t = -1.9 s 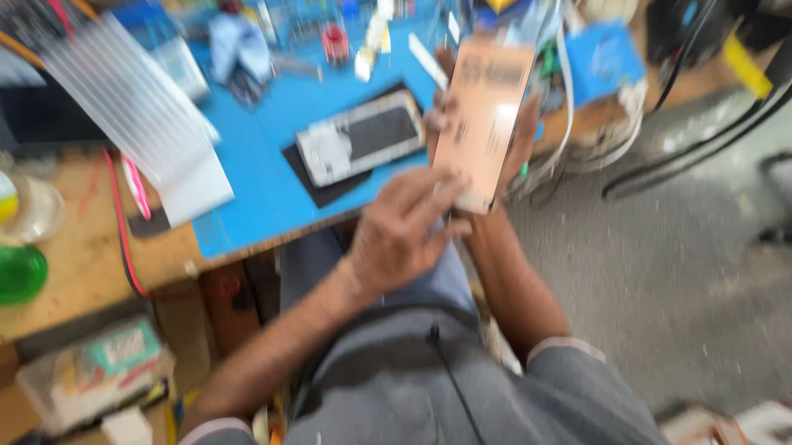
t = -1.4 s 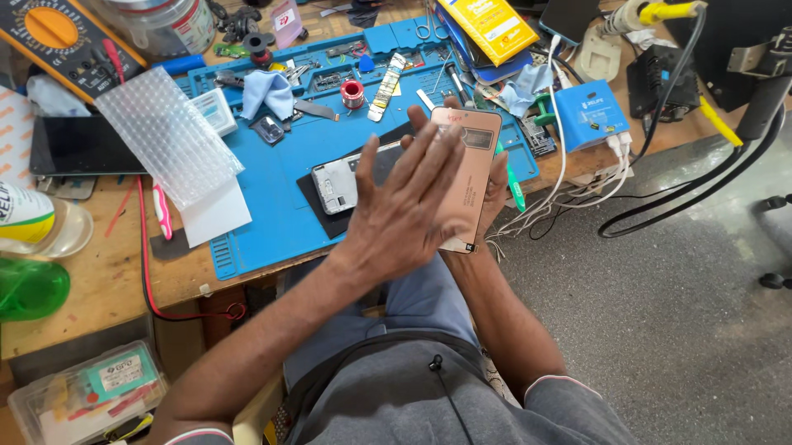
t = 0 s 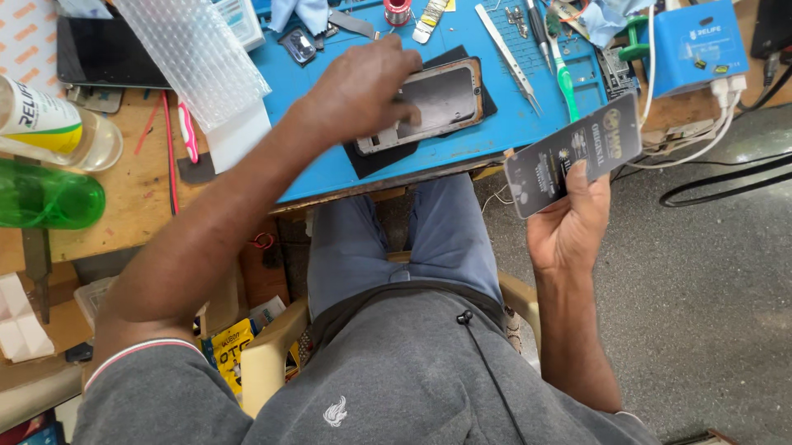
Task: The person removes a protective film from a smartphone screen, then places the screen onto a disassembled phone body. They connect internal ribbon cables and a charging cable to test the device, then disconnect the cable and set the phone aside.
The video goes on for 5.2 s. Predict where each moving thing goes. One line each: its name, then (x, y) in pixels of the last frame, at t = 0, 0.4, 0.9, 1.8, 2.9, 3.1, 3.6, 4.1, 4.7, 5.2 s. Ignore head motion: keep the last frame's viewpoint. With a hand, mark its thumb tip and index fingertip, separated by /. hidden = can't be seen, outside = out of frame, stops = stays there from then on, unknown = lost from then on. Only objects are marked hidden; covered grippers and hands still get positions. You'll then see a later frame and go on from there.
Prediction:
replacement phone screen: (573, 156) (572, 57) (404, 46) (396, 43) (325, 10) hidden hidden hidden hidden hidden
disassembled phone body: (418, 106) (372, 26) (364, 55) (353, 54) (317, 16) (309, 69) (288, 86) (181, 78) (138, 127) (111, 163)
black rubber pad: (415, 133) (415, 133) (415, 133) (415, 133) (415, 133) (415, 133) (415, 133) (390, 111) (389, 83) (333, 115)
left hand: (417, 118)/(411, 66) (346, 22)/outside (347, 42)/(367, 5) (348, 45)/(370, 8) (319, 48)/(324, 3) (247, 60)/(311, 10) (225, 89)/(274, 31) (119, 98)/(160, 31) (52, 162)/(75, 77) (23, 196)/(54, 116)
right hand: (578, 166)/(588, 133) (539, 89)/(579, 37) (390, 35)/outside (382, 40)/outside (370, 88)/(363, 40) (379, 115)/(365, 80) (410, 131)/(403, 100) (424, 137)/(413, 88) (432, 78)/(433, 71) (358, 129)/(364, 113)

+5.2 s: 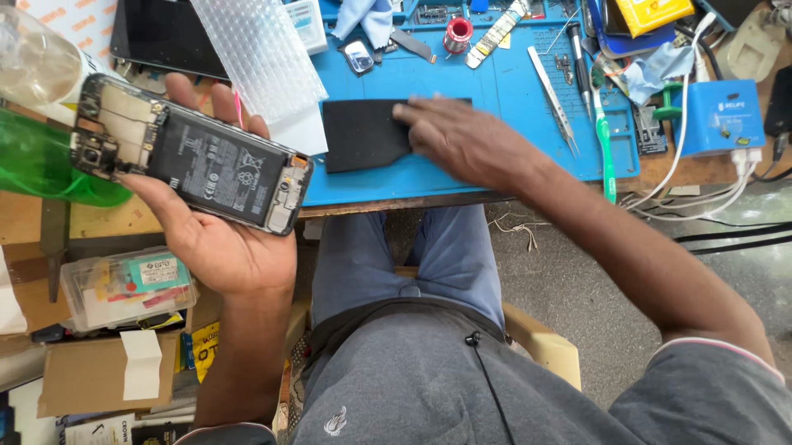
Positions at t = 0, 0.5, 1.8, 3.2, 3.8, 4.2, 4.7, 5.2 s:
disassembled phone body: (192, 155) (239, 155) (417, 111) (424, 109) (418, 108) stops
black rubber pad: (390, 131) (466, 31) (418, 124) stops
left hand: (120, 181)/(153, 104) (173, 171)/(209, 102) (383, 156)/(368, 86) (428, 135)/(445, 77) (426, 133)/(440, 78) (425, 137)/(435, 76) (407, 133)/(425, 80) (409, 135)/(425, 82)
right hand: (418, 149)/(425, 134) (479, 42)/(479, 22) (475, 88)/(485, 51) (484, 87)/(466, 69) (485, 94)/(459, 74) (485, 91)/(457, 72) (486, 101)/(449, 74) (484, 97)/(449, 74)

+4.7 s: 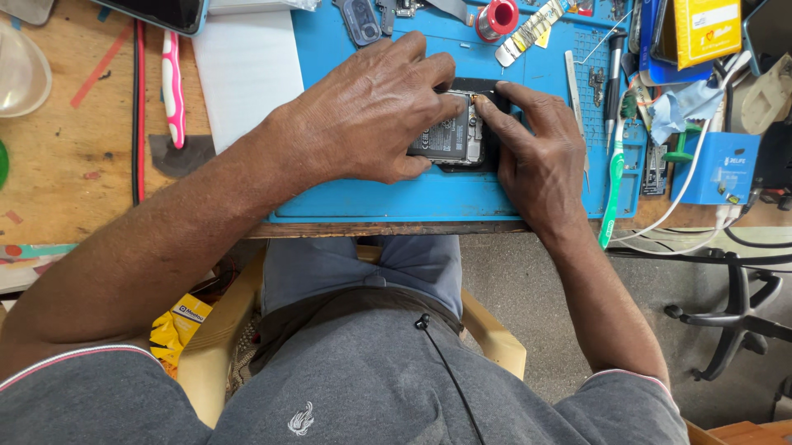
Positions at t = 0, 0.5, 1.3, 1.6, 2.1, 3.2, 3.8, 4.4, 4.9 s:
disassembled phone body: (431, 131) (429, 132) (432, 134) (429, 133) (430, 131) (438, 144) (437, 141) (421, 153) (492, 132)
left hand: (418, 162)/(453, 104) (420, 163)/(449, 103) (423, 168)/(454, 104) (418, 169)/(452, 102) (419, 167)/(450, 102) (415, 172)/(469, 94) (418, 171)/(447, 99) (453, 149)/(475, 103) (490, 79)/(509, 57)
right hand: (511, 133)/(480, 99) (510, 130)/(480, 100) (507, 115)/(485, 105) (515, 112)/(481, 96) (501, 117)/(476, 97) (505, 98)/(497, 87) (498, 118)/(497, 94) (491, 157)/(505, 107) (542, 95)/(565, 37)

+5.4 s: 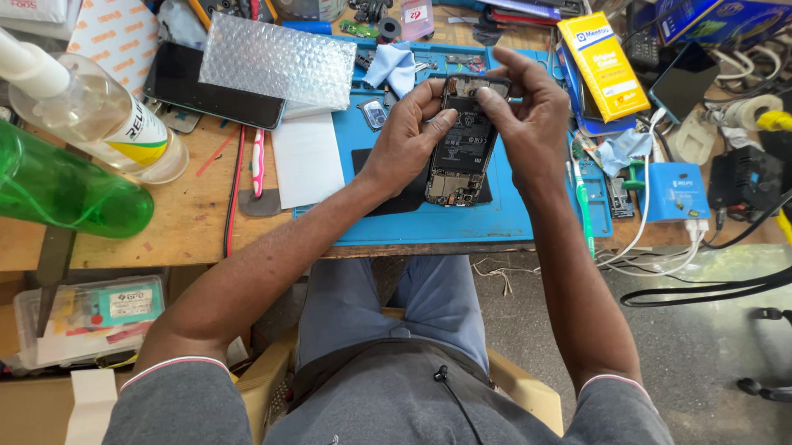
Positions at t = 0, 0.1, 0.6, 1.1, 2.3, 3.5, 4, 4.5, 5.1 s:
disassembled phone body: (467, 141) (463, 143) (457, 143) stops
left hand: (455, 114)/(464, 93) (455, 114)/(464, 92) (439, 97)/(456, 100) (441, 95)/(445, 109) (438, 99)/(445, 107) (436, 97)/(440, 107) (438, 97)/(443, 103) stops
right hand: (482, 96)/(496, 54) (469, 91)/(475, 60) (454, 90)/(459, 76) (451, 99)/(453, 78) (448, 96)/(451, 80) (448, 94)/(448, 76) (446, 94)/(446, 77) (446, 96)/(449, 78) (454, 99)/(451, 75)

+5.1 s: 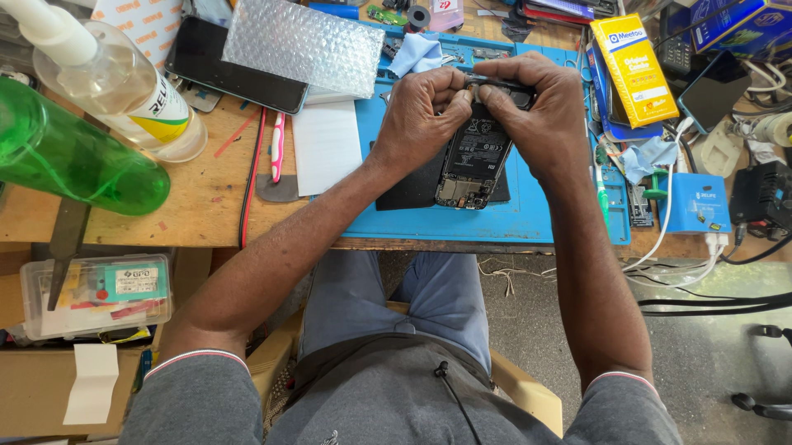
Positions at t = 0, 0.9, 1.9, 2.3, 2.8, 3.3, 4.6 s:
disassembled phone body: (479, 145) (459, 136) (441, 174) stops
left hand: (469, 94)/(471, 101) (445, 71)/(408, 19) (376, 146)/(436, 125) (382, 145)/(433, 132) (390, 147)/(432, 131) (396, 144)/(434, 129) (411, 144)/(441, 131)
right hand: (481, 95)/(480, 71) (518, 160)/(524, 118) (473, 226)/(490, 187) (486, 213)/(488, 206) (479, 211)/(479, 205) (483, 217)/(471, 204) (488, 222)/(466, 207)

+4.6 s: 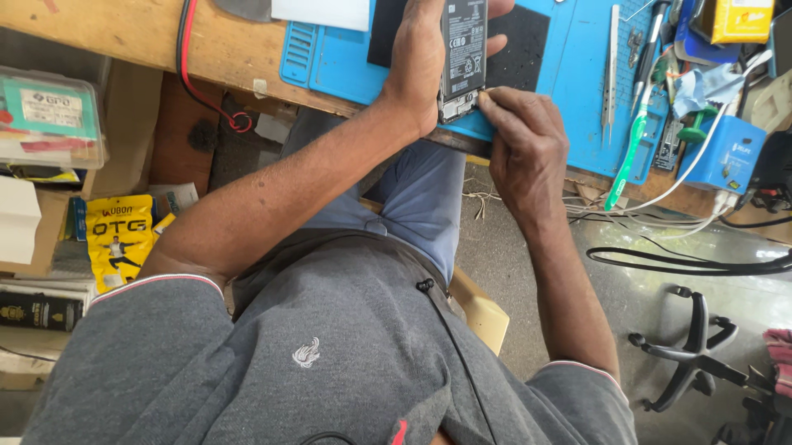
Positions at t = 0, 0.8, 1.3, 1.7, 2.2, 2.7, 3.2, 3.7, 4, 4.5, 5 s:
disassembled phone body: (463, 43) (464, 44) (461, 25) (454, 32) (457, 34) (462, 39) (456, 35) (462, 43) (459, 34) stops
left hand: outside outside outside outside outside outside outside outside outside outside (482, 49)/(487, 11)
right hand: (500, 121)/(482, 95) (513, 125)/(489, 97) (496, 103)/(496, 88) (489, 100)/(489, 91) (489, 99)/(491, 91) (490, 98)/(492, 92) (490, 117)/(480, 91) (511, 116)/(507, 95) (511, 93)/(516, 73) (495, 99)/(513, 67) (491, 102)/(512, 67)

